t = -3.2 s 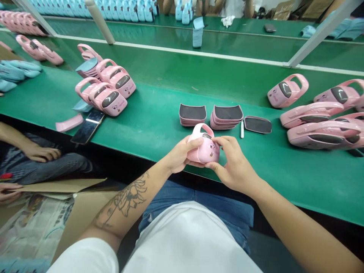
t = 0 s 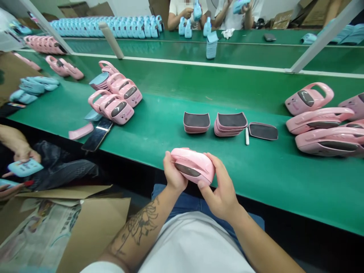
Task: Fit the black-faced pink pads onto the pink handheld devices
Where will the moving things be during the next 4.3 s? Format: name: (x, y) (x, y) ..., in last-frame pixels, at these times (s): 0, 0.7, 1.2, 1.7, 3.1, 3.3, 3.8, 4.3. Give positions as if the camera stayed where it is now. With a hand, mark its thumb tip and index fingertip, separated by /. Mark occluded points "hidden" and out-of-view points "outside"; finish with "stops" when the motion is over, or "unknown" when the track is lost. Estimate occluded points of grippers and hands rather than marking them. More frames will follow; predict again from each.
pink handheld device with handle: (192, 165) (211, 148) (270, 82) (259, 85) (293, 65) stops
left hand: (167, 149)/(188, 151) (185, 141)/(204, 138) (257, 158)/(262, 157) (252, 152)/(246, 155) (243, 135)/(243, 129) (240, 133)/(240, 130) (236, 133)/(238, 132) (234, 137)/(234, 138)
right hand: (199, 181)/(206, 155) (210, 169)/(220, 145) (268, 86)/(280, 86) (253, 91)/(273, 86) (249, 129)/(254, 122) (252, 129)/(255, 121) (249, 138)/(252, 123) (243, 145)/(244, 131)

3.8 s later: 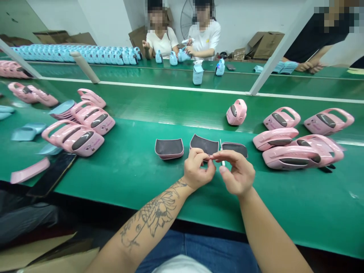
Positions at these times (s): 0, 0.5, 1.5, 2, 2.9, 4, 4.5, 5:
black-faced pink pad: (204, 144) (204, 144) (204, 144) (204, 144) (205, 146) (211, 150) (224, 150) (228, 151)
left hand: (209, 161)/(210, 159) (208, 165)/(208, 166) (204, 167)/(203, 171) (194, 153)/(196, 141) (199, 157)/(203, 157) (200, 165)/(202, 161) (205, 166)/(207, 159) (204, 163)/(204, 153)
right hand: (220, 167)/(219, 153) (217, 173)/(214, 161) (224, 150)/(226, 143) (219, 148)/(220, 144) (220, 148)/(218, 145) (229, 155)/(204, 156) (247, 149)/(210, 145) (255, 151)/(218, 140)

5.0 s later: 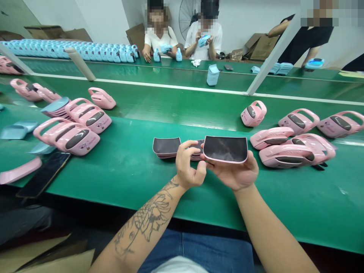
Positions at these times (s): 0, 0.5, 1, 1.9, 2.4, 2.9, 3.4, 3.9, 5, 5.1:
pink handheld device with handle: (102, 99) (102, 99) (102, 99) (102, 99) (102, 99) (102, 99) (102, 99) (102, 99) (117, 98) (122, 96)
black-faced pink pad: (225, 149) (221, 155) (223, 154) (230, 148) (233, 146) (235, 147) (226, 156) (202, 174) (171, 183) (171, 183)
left hand: (202, 161)/(202, 152) (205, 164)/(203, 151) (202, 163)/(202, 157) (200, 160)/(201, 162) (202, 162)/(204, 160) (214, 171)/(214, 170) (210, 189)/(211, 187) (163, 182)/(162, 183) (131, 98)/(117, 101) (129, 95)/(127, 100)
right hand: (252, 149)/(216, 139) (243, 159)/(217, 145) (249, 157)/(217, 142) (259, 151)/(220, 136) (261, 145)/(222, 134) (262, 144)/(222, 135) (247, 148)/(211, 145) (217, 159)/(188, 164) (182, 174)/(165, 180) (182, 177)/(166, 179)

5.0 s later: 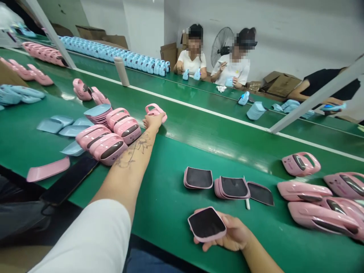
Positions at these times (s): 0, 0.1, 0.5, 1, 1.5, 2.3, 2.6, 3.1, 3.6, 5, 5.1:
pink handheld device with handle: (156, 114) (164, 115) (178, 208) (239, 271) outside outside outside outside outside outside outside
black-faced pink pad: (206, 224) (208, 225) (226, 216) (228, 252) (230, 260) (231, 262) (231, 262) (235, 260) (228, 258) stops
left hand: (166, 114)/(152, 113) (168, 113)/(162, 116) (157, 196)/(171, 179) outside/(209, 210) outside/(217, 214) outside/(219, 214) outside/(220, 217) outside/(224, 219) (226, 250)/(223, 227) (218, 239)/(221, 233) (217, 238)/(220, 232)
right hand: (222, 219)/(195, 214) (224, 224)/(196, 214) (250, 220)/(212, 202) outside/(230, 227) outside/(231, 231) outside/(231, 233) outside/(232, 234) outside/(234, 228) outside/(230, 239) outside/(225, 244) outside/(224, 245)

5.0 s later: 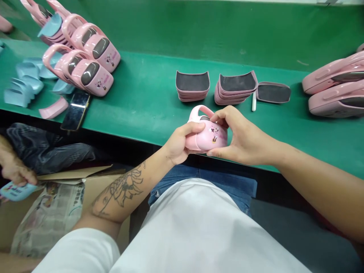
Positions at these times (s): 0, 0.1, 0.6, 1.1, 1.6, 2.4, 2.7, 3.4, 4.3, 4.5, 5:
pink handheld device with handle: hidden hidden hidden (220, 119) (195, 102) (196, 106) (200, 117) (264, 142) (334, 71) outside (285, 10)
black-faced pink pad: (211, 137) (211, 136) (211, 133) (201, 126) (189, 120) (190, 128) (190, 140) hidden (272, 121) (300, 66) hidden
left hand: (203, 123)/(210, 124) (202, 122)/(209, 123) (202, 118)/(209, 119) (191, 109)/(205, 109) (171, 110)/(191, 106) (172, 115)/(192, 111) (163, 103)/(187, 113) (192, 154)/(220, 110) (243, 93)/(256, 86) (252, 109)/(257, 101) (236, 110)/(240, 104)
right hand: (209, 155)/(210, 125) (208, 154)/(209, 125) (208, 153)/(207, 118) (211, 143)/(211, 116) (212, 117)/(205, 132) (205, 128)/(194, 131) (193, 152)/(204, 124) (349, 151)/(241, 110) (280, 118)/(297, 98) (310, 51)/(322, 50) (264, 29)/(284, 19)

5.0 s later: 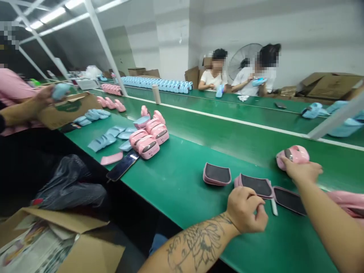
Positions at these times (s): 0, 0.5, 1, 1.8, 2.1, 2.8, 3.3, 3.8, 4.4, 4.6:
pink handheld device with handle: (293, 158) (355, 172) stops
black-faced pink pad: (255, 186) (255, 186) (255, 186) (255, 186) (255, 186) (262, 185) (261, 185) (263, 183) (277, 198) (266, 211)
left hand: (266, 212)/(270, 206) (260, 196)/(264, 191) (248, 188)/(253, 185) (249, 190)/(255, 192) (249, 191)/(255, 193) (250, 193)/(255, 192) (250, 192)/(255, 191) (250, 190)/(254, 188) (255, 204)/(260, 199) (212, 164)/(212, 160)
right hand: (279, 152)/(293, 149) (300, 181)/(292, 180) (279, 186)/(273, 184) (283, 186)/(276, 185) (284, 187)/(277, 186) (283, 187)/(276, 186) (284, 189)/(277, 186) (290, 191)/(283, 185) (305, 198)/(270, 184) (288, 204)/(257, 196)

